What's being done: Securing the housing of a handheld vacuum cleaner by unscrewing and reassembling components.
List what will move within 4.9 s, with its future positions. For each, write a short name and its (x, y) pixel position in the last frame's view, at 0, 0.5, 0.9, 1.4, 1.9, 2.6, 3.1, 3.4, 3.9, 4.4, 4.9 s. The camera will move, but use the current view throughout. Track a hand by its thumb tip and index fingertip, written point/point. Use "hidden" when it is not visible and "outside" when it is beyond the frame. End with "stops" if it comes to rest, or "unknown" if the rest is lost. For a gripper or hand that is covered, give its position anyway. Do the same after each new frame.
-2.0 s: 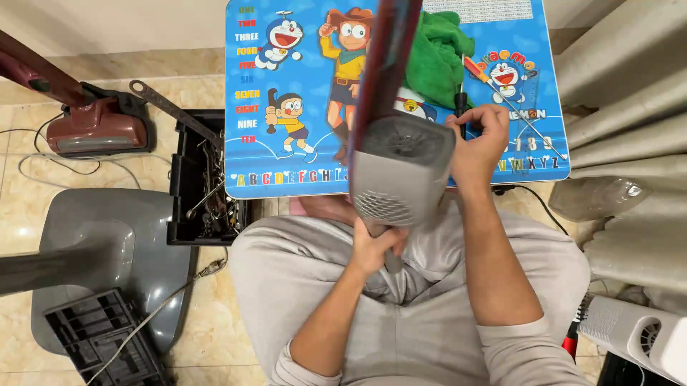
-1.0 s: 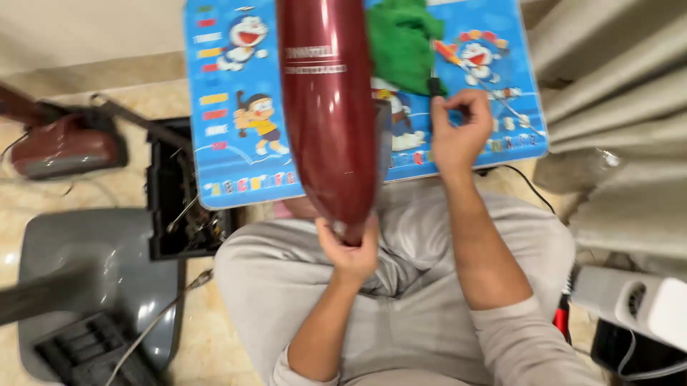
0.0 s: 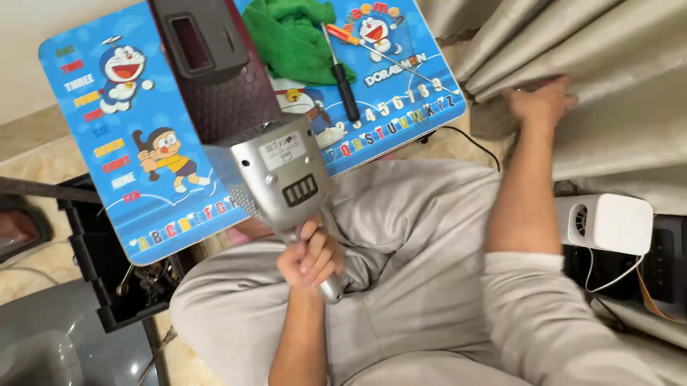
red and silver handheld vacuum body: (258, 145) (268, 152) (282, 146) (298, 141) (301, 164) (302, 172) (301, 174) (298, 178) (298, 176) (313, 171) (313, 169)
clear plastic dust cup: (496, 116) (511, 125) (562, 123) outside (251, 122) (218, 191) (200, 193) (218, 171) (182, 179) (189, 204) (212, 191)
left hand: (298, 246)/(302, 238) (279, 219)/(302, 237) (277, 220)/(306, 243) (277, 216)/(318, 243) (271, 224)/(319, 247) (269, 230)/(323, 230) (270, 232)/(323, 265) (264, 232)/(318, 267) (265, 232)/(317, 270) (278, 228)/(325, 266) (278, 226)/(326, 255)
right hand: (508, 93)/(548, 85) (507, 112)/(544, 107) (591, 104)/(628, 101) outside outside (421, 36)/outside (341, 53)/outside (330, 70)/outside (264, 93)/outside (266, 116)/outside (279, 108)/outside

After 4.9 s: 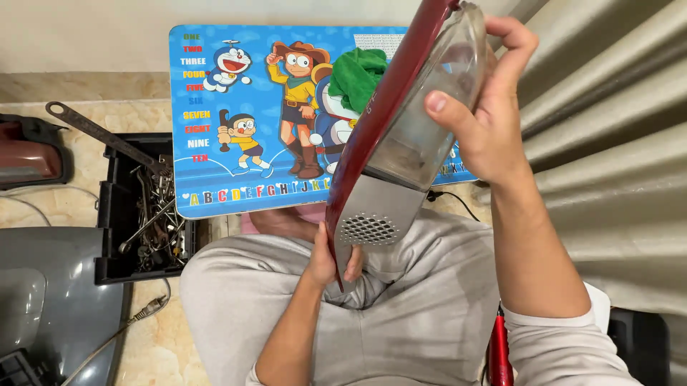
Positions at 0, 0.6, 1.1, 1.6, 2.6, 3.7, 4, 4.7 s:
red and silver handheld vacuum body: (362, 182) (373, 177) (359, 178) (395, 167) (354, 194) (351, 187) stops
clear plastic dust cup: (426, 113) (458, 118) (440, 118) (469, 148) (396, 209) (383, 201) stops
left hand: (318, 222)/(351, 259) (328, 235)/(376, 232) (318, 228)/(365, 258) (336, 233)/(359, 215) (354, 268)/(356, 179) (348, 266)/(351, 168) (351, 255)/(348, 172) (351, 252)/(348, 172)
right hand: (433, 99)/(487, 22) (468, 118)/(535, 16) (446, 126)/(520, 13) (459, 173)/(524, 68) (371, 245)/(420, 189) (364, 231)/(399, 175) (367, 232)/(405, 174) (364, 227)/(398, 172)

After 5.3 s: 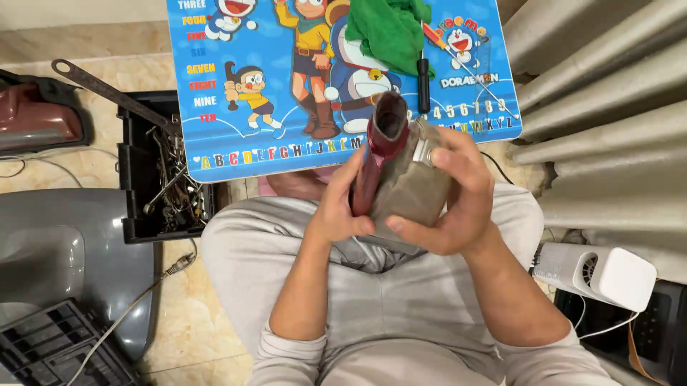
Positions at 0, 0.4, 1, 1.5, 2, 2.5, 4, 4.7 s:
clear plastic dust cup: (413, 182) (425, 172) (424, 174) (423, 183) (433, 186) (463, 174) (416, 185) (434, 173)
left hand: (378, 238)/(369, 143) (373, 226)/(368, 139) (375, 226)/(372, 140) (376, 229)/(372, 142) (373, 223)/(368, 142) (372, 221)/(365, 140) (386, 236)/(379, 145) (385, 227)/(372, 140)
right hand: (382, 219)/(431, 156) (411, 213)/(477, 154) (413, 206)/(475, 154) (408, 223)/(474, 178) (429, 223)/(498, 172) (463, 210)/(556, 157) (392, 220)/(443, 165) (422, 206)/(492, 140)

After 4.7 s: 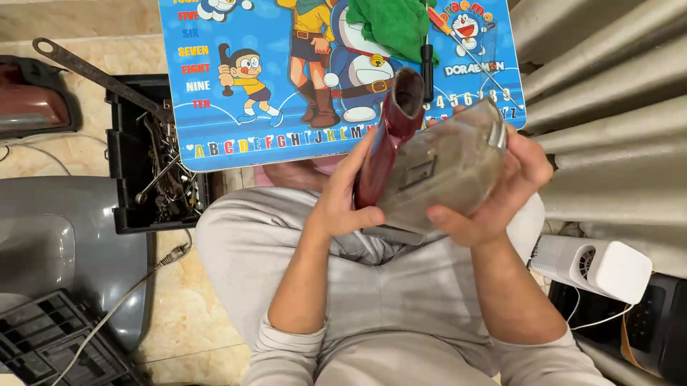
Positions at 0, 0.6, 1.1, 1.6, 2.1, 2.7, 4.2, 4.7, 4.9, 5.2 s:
red and silver handheld vacuum body: (382, 150) (373, 155) (366, 153) (369, 166) (387, 189) (376, 191) stops
clear plastic dust cup: (443, 168) (436, 161) (468, 172) (472, 139) (480, 157) (478, 154) (440, 168) (426, 167) (423, 174) (415, 180)
dark-rimmed mesh filter: hidden hidden hidden (398, 190) (415, 199) (410, 189) hidden hidden hidden hidden
left hand: (387, 223)/(376, 131) (381, 232)/(372, 125) (376, 223)/(368, 130) (386, 215)/(361, 124) (391, 227)/(376, 136) (395, 215)/(362, 138) (369, 178)/(378, 129) (375, 186)/(375, 135) (387, 211)/(374, 141) (399, 217)/(376, 136)
right hand: (428, 203)/(508, 135) (427, 197)/(499, 122) (478, 212)/(577, 134) (502, 130)/(540, 98) (514, 156)/(542, 128) (520, 142)/(509, 127) (449, 200)/(472, 127) (422, 203)/(436, 130) (422, 211)/(427, 140) (411, 230)/(416, 149)

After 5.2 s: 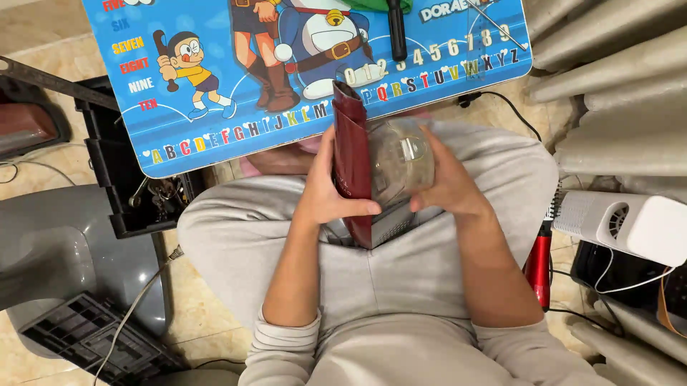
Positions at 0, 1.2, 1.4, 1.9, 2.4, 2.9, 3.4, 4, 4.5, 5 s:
red and silver handheld vacuum body: (356, 177) (389, 189) (389, 189) (389, 189) (389, 189) (389, 189) (347, 196) (328, 247) (335, 233) (332, 234)
clear plastic dust cup: (401, 163) outside outside outside outside (686, 190) (584, 150) (554, 162) (390, 214) (370, 231)
dark-rimmed mesh filter: hidden (631, 196) (637, 204) (677, 233) (628, 203) (584, 177) (516, 158) (500, 167) hidden hidden
left hand: (381, 212)/(348, 119) (585, 189)/(596, 165) (632, 192)/(638, 162) (682, 235)/outside (624, 198)/(619, 177) (445, 204)/(400, 172) (376, 230)/(315, 158) (359, 285)/(329, 211) (367, 267)/(334, 206) (362, 264)/(335, 207)
right hand: (399, 221)/(402, 125) outside outside outside outside outside (603, 188)/(586, 117) (446, 222)/(447, 133) (392, 273)/(395, 171) (370, 286)/(368, 188)

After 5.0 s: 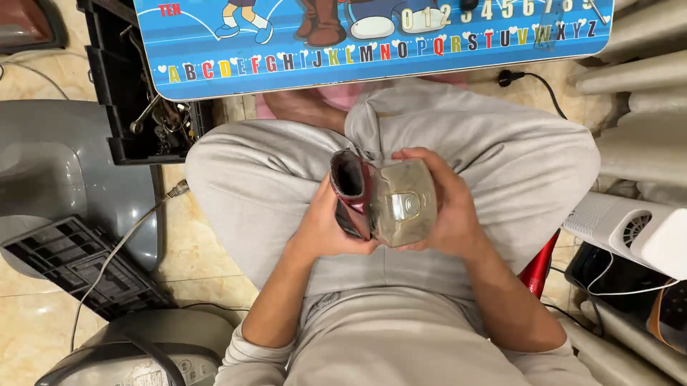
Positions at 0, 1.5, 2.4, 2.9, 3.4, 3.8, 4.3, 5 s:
red and silver handheld vacuum body: (352, 200) (342, 194) (337, 190) (334, 187) (330, 185) (336, 185) stops
clear plastic dust cup: (403, 202) (396, 193) (388, 186) (384, 184) stops
left hand: (382, 237)/(365, 171) (386, 252)/(358, 165) (385, 250)/(358, 179) (384, 247)/(354, 171) (384, 246)/(351, 167) (386, 248)/(350, 161) (388, 251)/(354, 163) (390, 249)/(355, 163)
right hand: (394, 260)/(407, 155) (395, 245)/(400, 159) (397, 240)/(394, 146) (395, 233)/(389, 140) (392, 230)/(386, 137) (392, 228)/(385, 136) (391, 229)/(384, 139) (394, 234)/(386, 145)

